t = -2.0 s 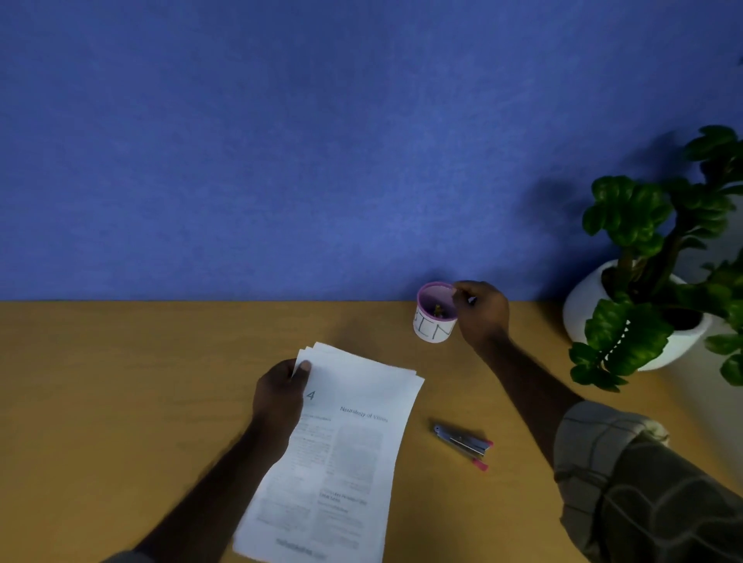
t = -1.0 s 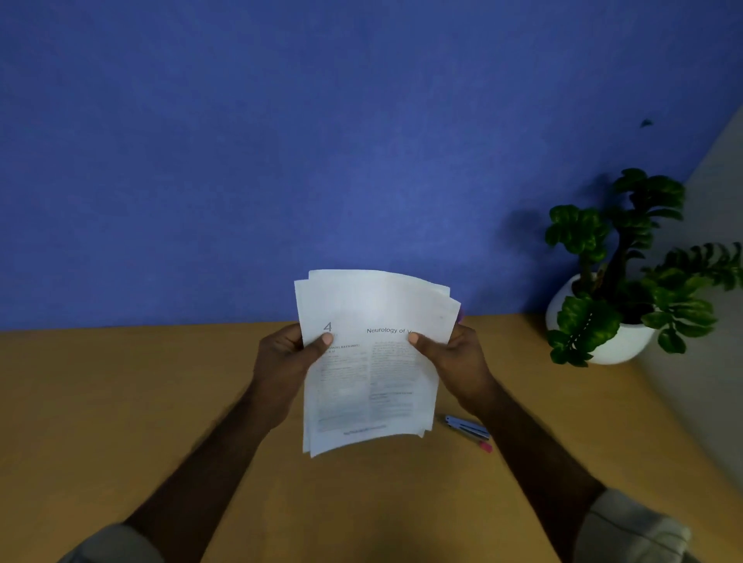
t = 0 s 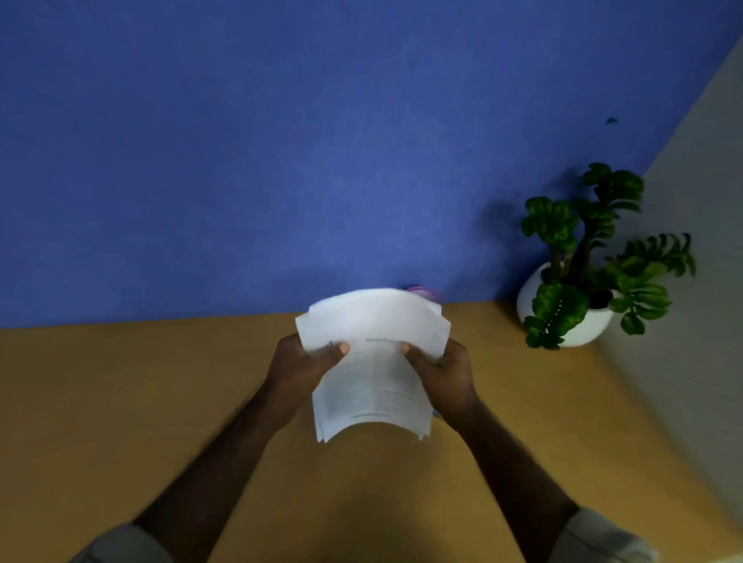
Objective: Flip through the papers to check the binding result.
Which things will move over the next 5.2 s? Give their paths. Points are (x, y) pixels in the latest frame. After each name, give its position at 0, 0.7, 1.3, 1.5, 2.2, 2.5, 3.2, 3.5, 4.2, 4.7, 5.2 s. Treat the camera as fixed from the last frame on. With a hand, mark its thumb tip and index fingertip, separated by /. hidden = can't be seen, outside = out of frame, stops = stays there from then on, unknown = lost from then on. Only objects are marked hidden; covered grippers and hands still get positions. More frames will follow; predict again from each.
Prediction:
stack of printed papers: (373, 360) (372, 374) (329, 296) (343, 296) (348, 345) (354, 335) (361, 366) (361, 370) (360, 367) (355, 348) (344, 361)
left hand: (345, 345)/(342, 330) (338, 366)/(341, 358) (291, 308)/(291, 295) (298, 309)/(300, 296) (280, 340)/(289, 338) (299, 350)/(296, 340) (308, 401)/(298, 394) (306, 398)/(296, 397) (310, 314)/(310, 312) (326, 287)/(301, 268) (317, 289)/(322, 298)
right hand: (402, 349)/(404, 334) (400, 376)/(399, 359) (399, 350)/(399, 343) (387, 348)/(378, 330) (410, 350)/(405, 338) (405, 355)/(407, 341) (410, 409)/(418, 409) (411, 419)/(417, 416) (367, 334)/(363, 307) (400, 316)/(393, 306) (392, 335)/(385, 322)

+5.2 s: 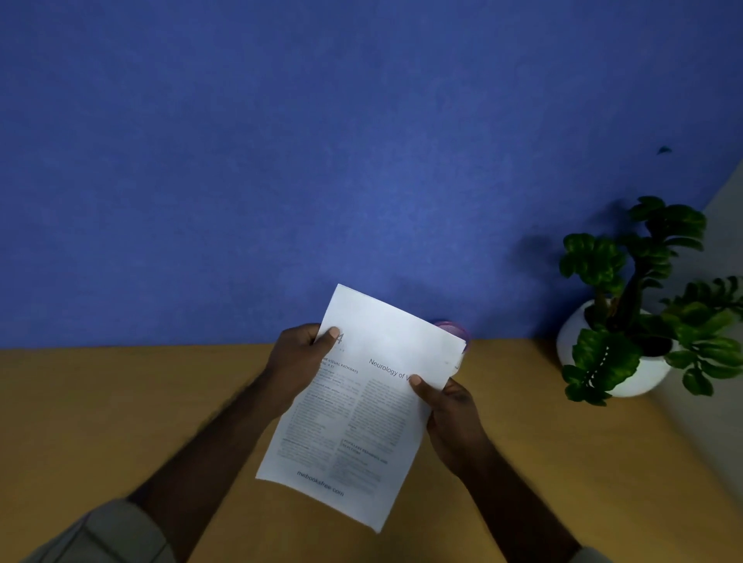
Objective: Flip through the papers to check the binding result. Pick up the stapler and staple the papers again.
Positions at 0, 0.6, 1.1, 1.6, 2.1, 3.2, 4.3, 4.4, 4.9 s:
stack of printed papers: (360, 406) (314, 408) (315, 419) (316, 425) (314, 410) (307, 384) (299, 381) stops
small pink and metal stapler: (473, 474) (473, 474) (474, 457) (452, 447) (442, 399) hidden (411, 264) (412, 270) (406, 284)
left hand: (335, 328)/(340, 337) (309, 340)/(311, 352) (315, 350)/(320, 355) (318, 353)/(325, 360) (320, 344)/(323, 350) (334, 303)/(290, 316) (353, 303)/(335, 322) stops
right hand: (412, 380)/(405, 365) (479, 431)/(478, 419) (468, 459)/(475, 453) (455, 444)/(432, 424) (429, 402)/(417, 405) (407, 303)/(399, 290) (388, 318)/(381, 295) (388, 317)/(381, 291) (381, 319)/(385, 303)

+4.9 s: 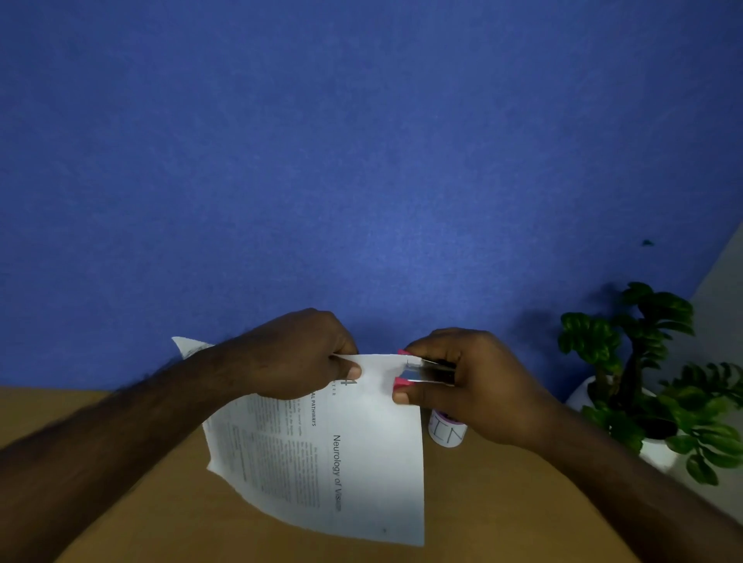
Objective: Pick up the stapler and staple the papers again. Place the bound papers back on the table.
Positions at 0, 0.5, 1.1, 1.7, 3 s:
stack of printed papers: (313, 441) (321, 434) (340, 425) (371, 403) (364, 476)
small pink and metal stapler: (426, 370) (482, 383) (499, 543) outside hidden
left hand: (365, 368)/(351, 387) (357, 362)/(323, 381) (336, 353)/(331, 379) (330, 355)/(342, 362) (324, 473)/(323, 466)
right hand: (394, 387)/(398, 371) (459, 370)/(464, 369) (479, 515)/(494, 531) (442, 481)/(454, 455) (397, 483)/(404, 471)

